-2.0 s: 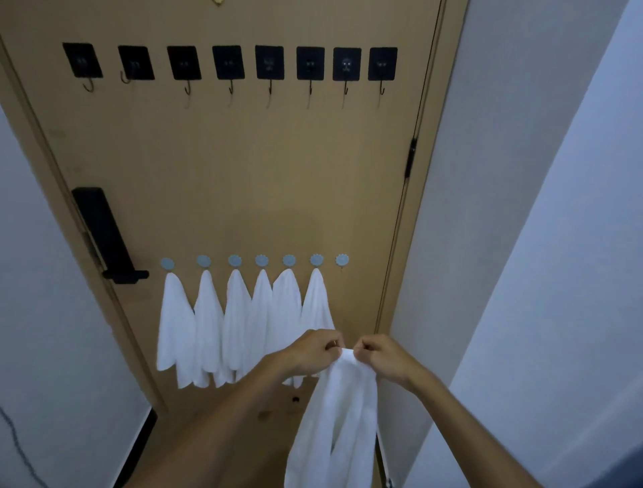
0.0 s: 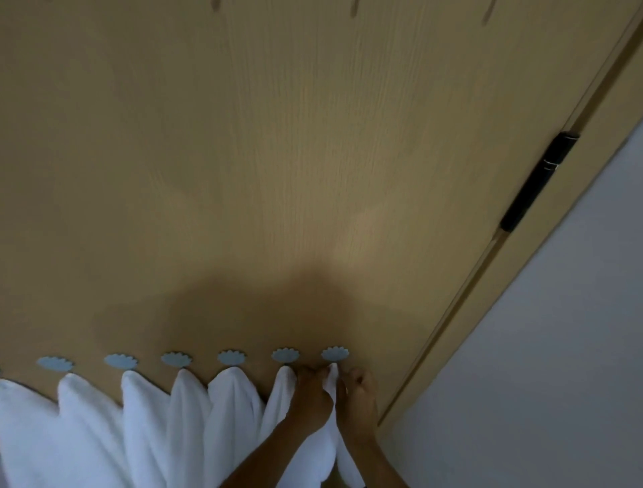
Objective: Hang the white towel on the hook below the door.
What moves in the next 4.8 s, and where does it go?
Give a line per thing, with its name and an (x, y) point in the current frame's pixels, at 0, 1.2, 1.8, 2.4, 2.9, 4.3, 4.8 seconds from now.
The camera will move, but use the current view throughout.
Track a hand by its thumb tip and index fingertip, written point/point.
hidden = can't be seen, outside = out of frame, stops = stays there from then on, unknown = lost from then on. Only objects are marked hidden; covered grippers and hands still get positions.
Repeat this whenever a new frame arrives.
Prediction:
white towel: (321, 443) (323, 437) (333, 430) stops
left hand: (331, 371)/(329, 376) (314, 425)/(308, 391) outside/(344, 480) outside unknown
right hand: (340, 374)/(340, 382) (356, 417)/(348, 406) outside/(408, 483) outside unknown

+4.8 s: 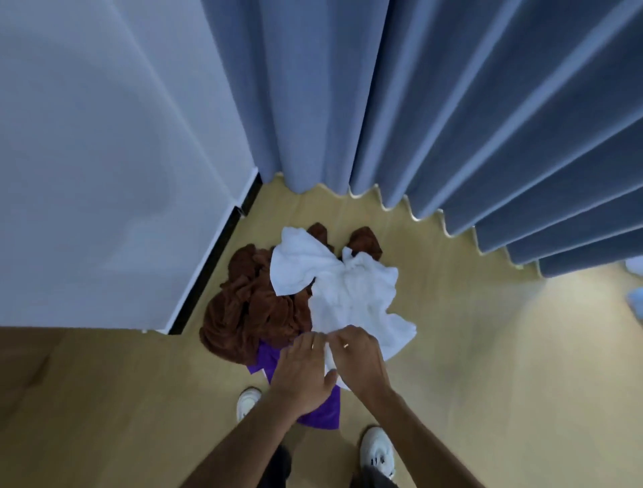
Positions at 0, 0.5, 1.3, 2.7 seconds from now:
white towel: (352, 337) outside hidden hidden
left hand: (334, 361)/(327, 332) (164, 400)/(206, 329) unknown
right hand: (335, 337)/(331, 355) (284, 444)/(267, 301) unknown

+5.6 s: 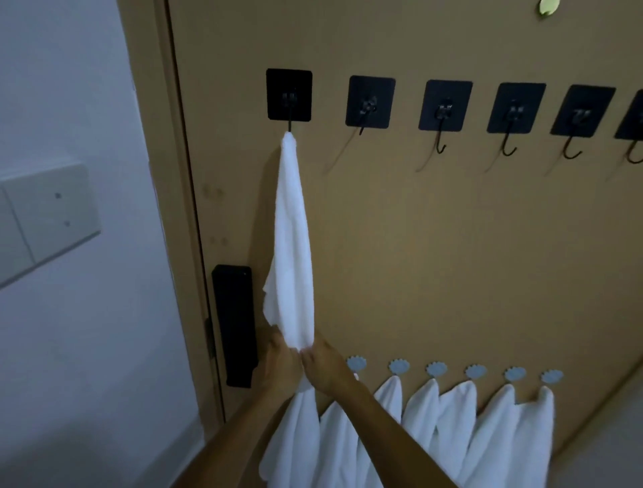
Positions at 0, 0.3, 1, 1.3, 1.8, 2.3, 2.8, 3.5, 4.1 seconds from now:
white towel: (291, 257) (283, 280) stops
left hand: (296, 346)/(280, 328) (381, 401)/(370, 390) unknown
right hand: (296, 342)/(302, 335) (399, 406)/(398, 395) unknown

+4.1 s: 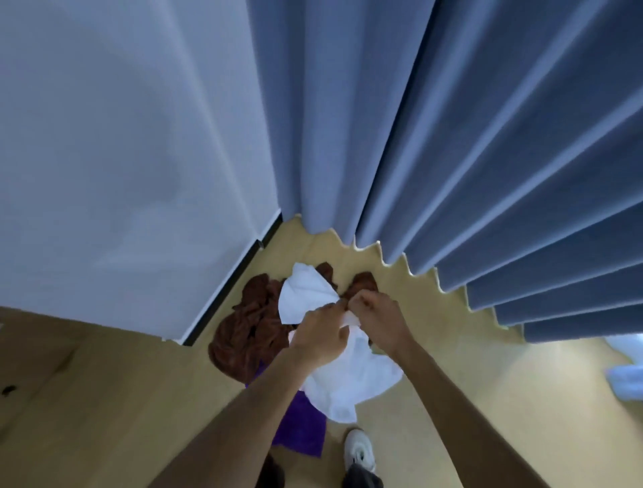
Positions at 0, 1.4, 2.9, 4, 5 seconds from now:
white towel: (344, 362) outside hidden hidden hidden

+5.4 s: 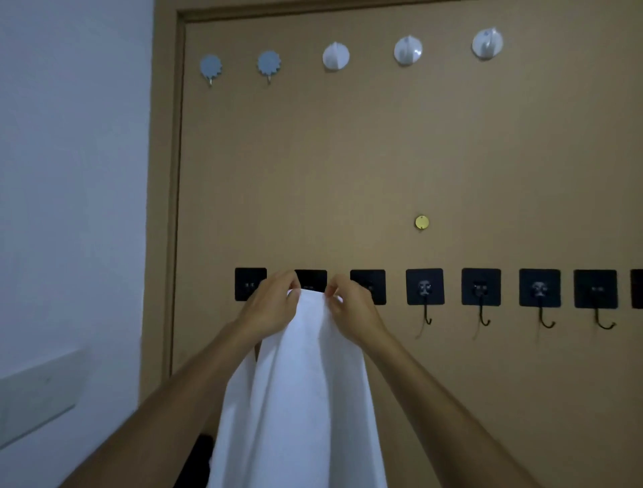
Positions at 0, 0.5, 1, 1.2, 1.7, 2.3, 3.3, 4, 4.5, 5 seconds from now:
white towel: (313, 392) (316, 390) (311, 442) (304, 461) (310, 432) (330, 434) hidden hidden hidden hidden
left hand: (291, 287)/(293, 295) (295, 294)/(299, 300) (293, 330)/(294, 329) (304, 349)/(298, 320) (303, 450)/(290, 421) outside unknown
right hand: (337, 295)/(327, 298) (332, 295)/(326, 295) (310, 337)/(310, 341) (307, 361)/(308, 348) (302, 453)/(310, 443) outside unknown

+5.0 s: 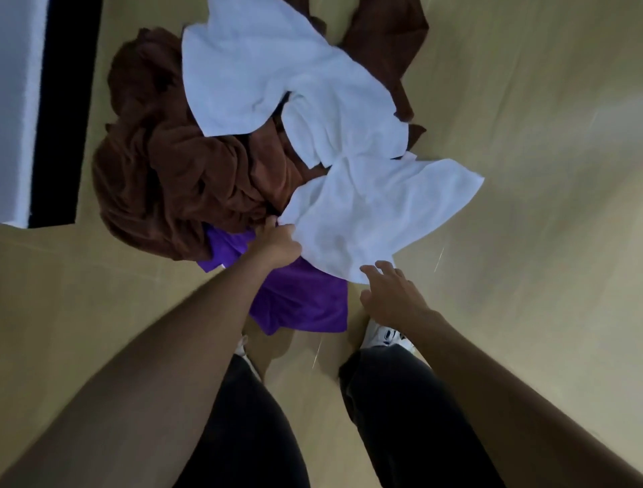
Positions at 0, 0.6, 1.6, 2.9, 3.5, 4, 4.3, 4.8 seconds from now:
white towel: (372, 211) (311, 316) hidden hidden hidden hidden hidden hidden
right hand: (368, 290)/(364, 267) (412, 376)/(375, 77) unknown

